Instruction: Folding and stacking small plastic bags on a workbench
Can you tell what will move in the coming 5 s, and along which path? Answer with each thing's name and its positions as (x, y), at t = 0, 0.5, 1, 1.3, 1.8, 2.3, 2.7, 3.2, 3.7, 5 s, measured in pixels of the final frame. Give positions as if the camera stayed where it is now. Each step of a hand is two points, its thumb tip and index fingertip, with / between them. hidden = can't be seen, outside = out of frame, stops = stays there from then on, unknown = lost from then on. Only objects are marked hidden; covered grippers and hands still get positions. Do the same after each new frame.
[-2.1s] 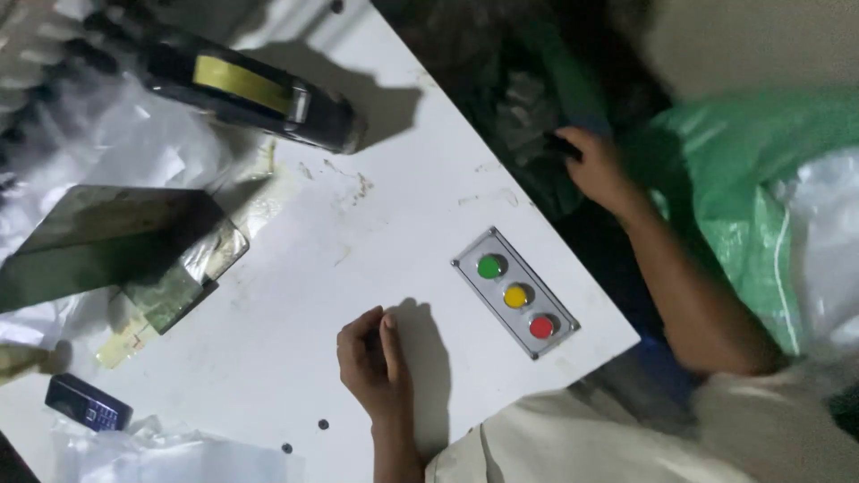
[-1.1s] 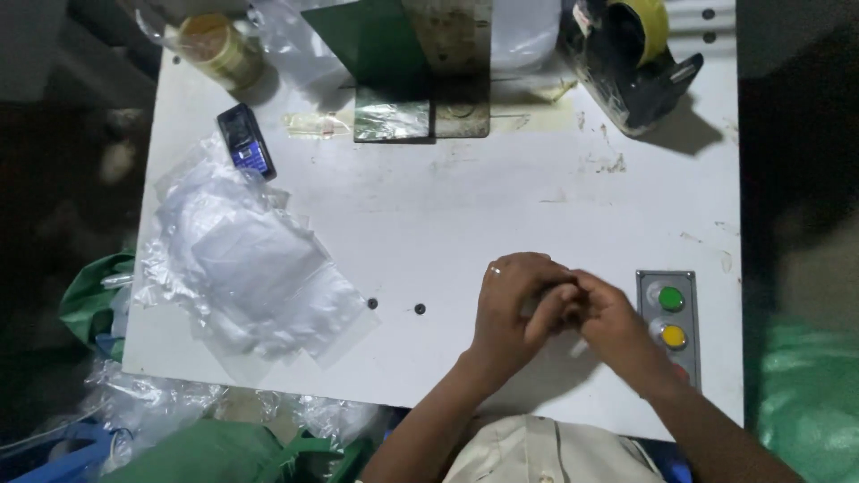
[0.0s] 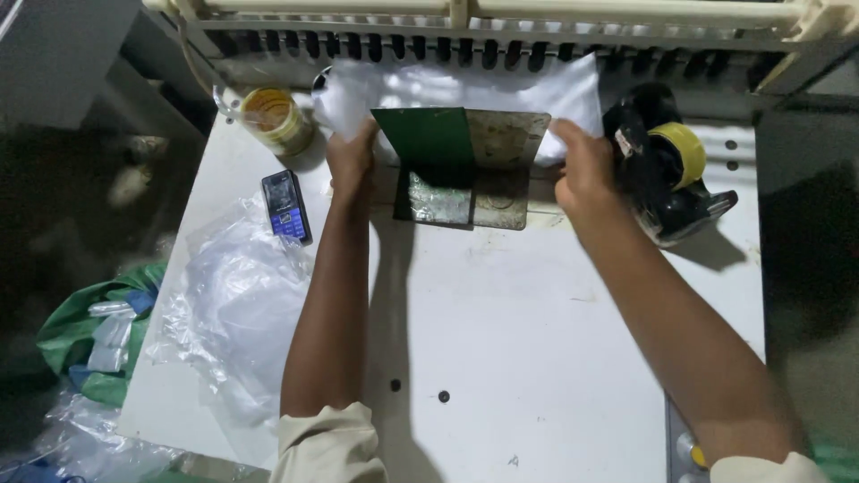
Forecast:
stack of small clear plastic bags: (561, 101) (628, 284) (650, 443) outside outside outside (596, 452) (584, 457) (540, 474) (605, 428)
stack of small clear plastic bags: (356, 101) (481, 320) (476, 344) stops
single clear plastic bag: hidden hidden hidden hidden hidden hidden (335, 401) (384, 420) (476, 478) (606, 429)
left hand: (377, 118)/(361, 131) (472, 308)/(458, 293) (486, 397)/(425, 363) outside outside outside/(537, 482) (386, 425)/(372, 423) (394, 426)/(377, 421) (467, 449)/(474, 462) (600, 476)/(595, 428)
right hand: (542, 119)/(577, 121) (646, 305)/(692, 284) outside/(690, 474) outside outside outside (568, 478)/(586, 429) (565, 473)/(579, 428) outside/(541, 473) (617, 457)/(623, 422)

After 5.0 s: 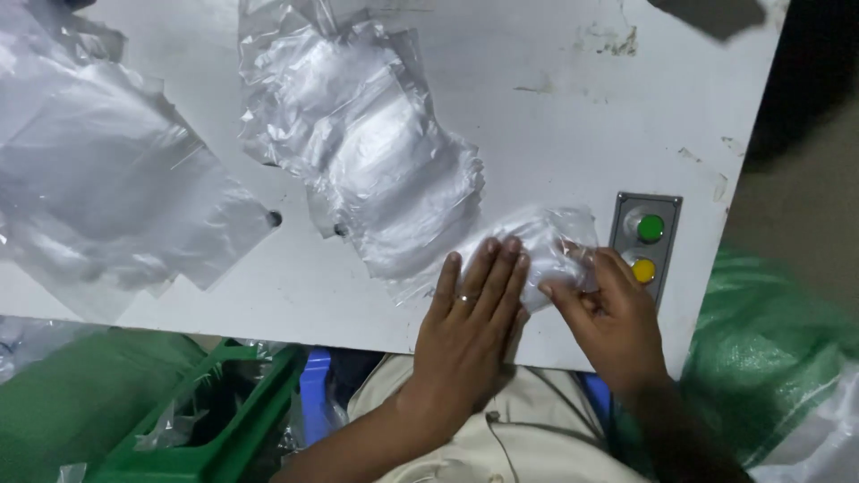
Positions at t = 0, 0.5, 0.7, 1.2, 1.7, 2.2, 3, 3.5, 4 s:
stack of small clear plastic bags: (537, 255) (535, 234) (529, 251) (501, 305) (501, 341) (506, 314) (503, 268) (512, 248) (577, 272)
single clear plastic bag: (537, 255) (533, 231) (528, 245) (496, 296) (493, 329) (491, 309) (473, 284) (489, 251) (560, 276)
left hand: (524, 307)/(524, 256) (513, 239)/(508, 210) (508, 258)/(510, 247) (483, 277)/(474, 271) (477, 303)/(471, 300) (482, 331)/(474, 328) (513, 329)/(503, 338) (541, 292)/(534, 300) (484, 301)/(476, 260)
right hand: (547, 286)/(559, 248) (497, 353)/(507, 291) (510, 358)/(525, 303) (510, 360)/(516, 324) (511, 315)/(517, 297) (653, 147)/(672, 135) outside/(732, 34) (578, 292)/(566, 308) (575, 278)/(590, 266)

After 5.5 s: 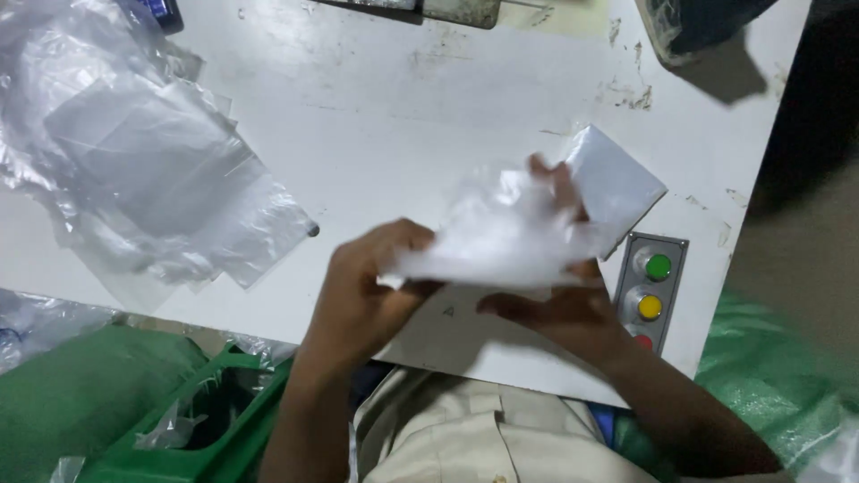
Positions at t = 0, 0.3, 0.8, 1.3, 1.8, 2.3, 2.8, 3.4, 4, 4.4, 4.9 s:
stack of small clear plastic bags: (499, 235) (515, 282) (487, 381) (452, 406) (490, 308) (557, 293) (545, 316) (508, 337) (472, 342) (491, 310) (505, 279)
single clear plastic bag: hidden hidden hidden hidden hidden (229, 213) (266, 209) (319, 244) (420, 268) (451, 274) (492, 280)
left hand: (445, 277)/(440, 262) (467, 325)/(462, 315) (446, 424)/(413, 448) (430, 439)/(430, 364) (476, 337)/(464, 335) (294, 235)/(288, 238) (296, 242)/(293, 238) (344, 266)/(350, 254) (450, 298)/(449, 317) (473, 283)/(469, 284) (504, 296)/(492, 282)
right hand: (479, 306)/(549, 179) (555, 295)/(580, 249) (522, 398)/(515, 381) (498, 396)/(483, 384) (492, 340)/(495, 320) (526, 311)/(536, 285) (527, 324)/(551, 282) (497, 344)/(497, 309) (503, 357)/(464, 301) (505, 331)/(507, 272) (574, 277)/(564, 261)

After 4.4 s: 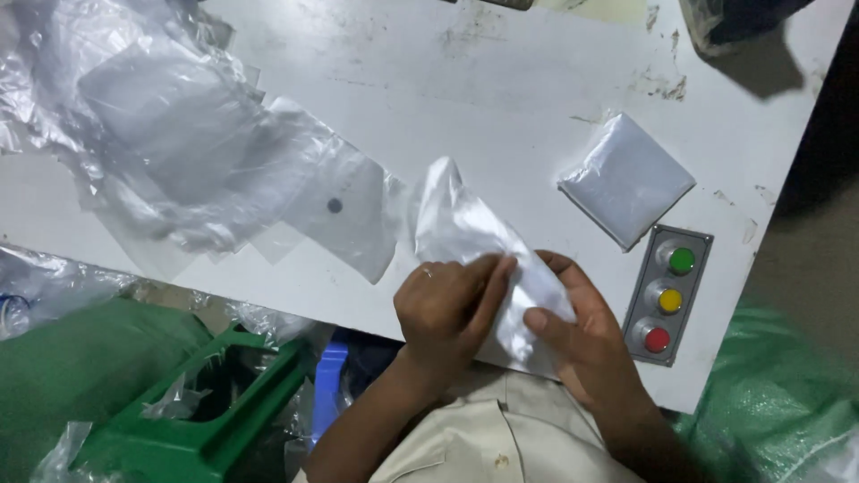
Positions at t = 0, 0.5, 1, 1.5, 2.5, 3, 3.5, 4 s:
stack of small clear plastic bags: (517, 295) (530, 265) (517, 287) (535, 340) (513, 347) (517, 302) (506, 338) (509, 340)
single clear plastic bag: (483, 255) (521, 264) (519, 286) (539, 338) (515, 343) (520, 299) (508, 334) (514, 338)
left hand: (507, 264)/(501, 265) (534, 280)/(522, 266) (497, 275)/(508, 241) (533, 324)/(514, 288) (502, 303)/(493, 300) (489, 287)/(506, 281) (500, 296)/(486, 285) (490, 313)/(492, 309)
right hand: (532, 317)/(533, 259) (602, 266)/(590, 251) (547, 279)/(537, 240) (530, 342)/(562, 266) (525, 326)/(526, 308) (510, 338)/(538, 283) (521, 315)/(520, 301) (554, 302)/(561, 284)

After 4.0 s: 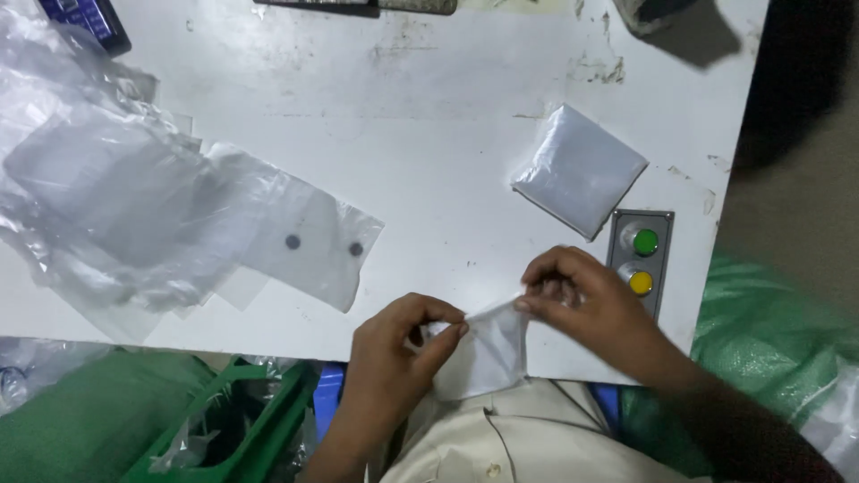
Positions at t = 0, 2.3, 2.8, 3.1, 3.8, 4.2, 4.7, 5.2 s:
stack of small clear plastic bags: (580, 170) (549, 168) outside (848, 117) hidden hidden hidden hidden
stack of small clear plastic bags: (481, 352) (601, 153) outside (837, 149) hidden hidden hidden hidden
single clear plastic bag: (481, 352) (601, 153) outside (837, 149) hidden hidden hidden hidden
stack of small clear plastic bags: hidden hidden outside outside outside outside (596, 122) (643, 188)
stack of small clear plastic bags: hidden hidden hidden hidden outside outside (374, 149) (373, 173)
left hand: (457, 328)/(459, 324) (210, 249)/(196, 252) unknown
right hand: (520, 305)/(525, 287) (580, 170)/(615, 119) outside (826, 139)/(854, 147) outside outside (602, 156)/(650, 129) (624, 209)/(605, 148)

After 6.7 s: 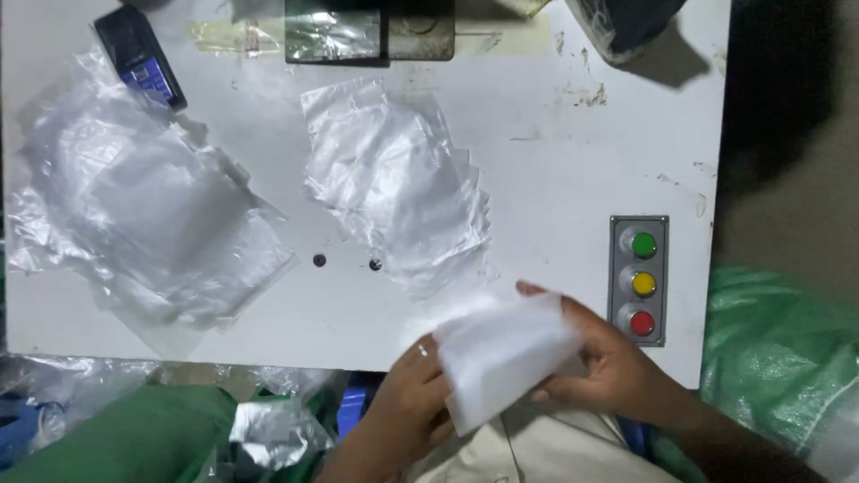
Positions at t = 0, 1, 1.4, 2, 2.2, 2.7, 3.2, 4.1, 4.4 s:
stack of small clear plastic bags: (503, 356) (514, 332) (512, 311) (513, 314) (511, 314) (460, 342) (454, 338) (546, 257) (542, 270)
single clear plastic bag: hidden hidden (182, 212) (200, 214) (215, 220) (397, 303) (409, 299) (545, 259) (541, 272)
left hand: (477, 396)/(474, 392) (414, 340)/(418, 316) (225, 236)/(221, 248) (244, 237)/(232, 247) (197, 244)/(221, 257) (429, 314)/(418, 323) (433, 313)/(434, 325) (537, 294)/(530, 270) (526, 293)/(528, 269)
right hand: (530, 401)/(526, 288) (518, 358)/(520, 349) (515, 324)/(520, 330) (511, 326)/(514, 302) (509, 325)/(509, 309) (473, 344)/(473, 325) (482, 356)/(451, 327) (584, 286)/(584, 258) (557, 292)/(557, 268)

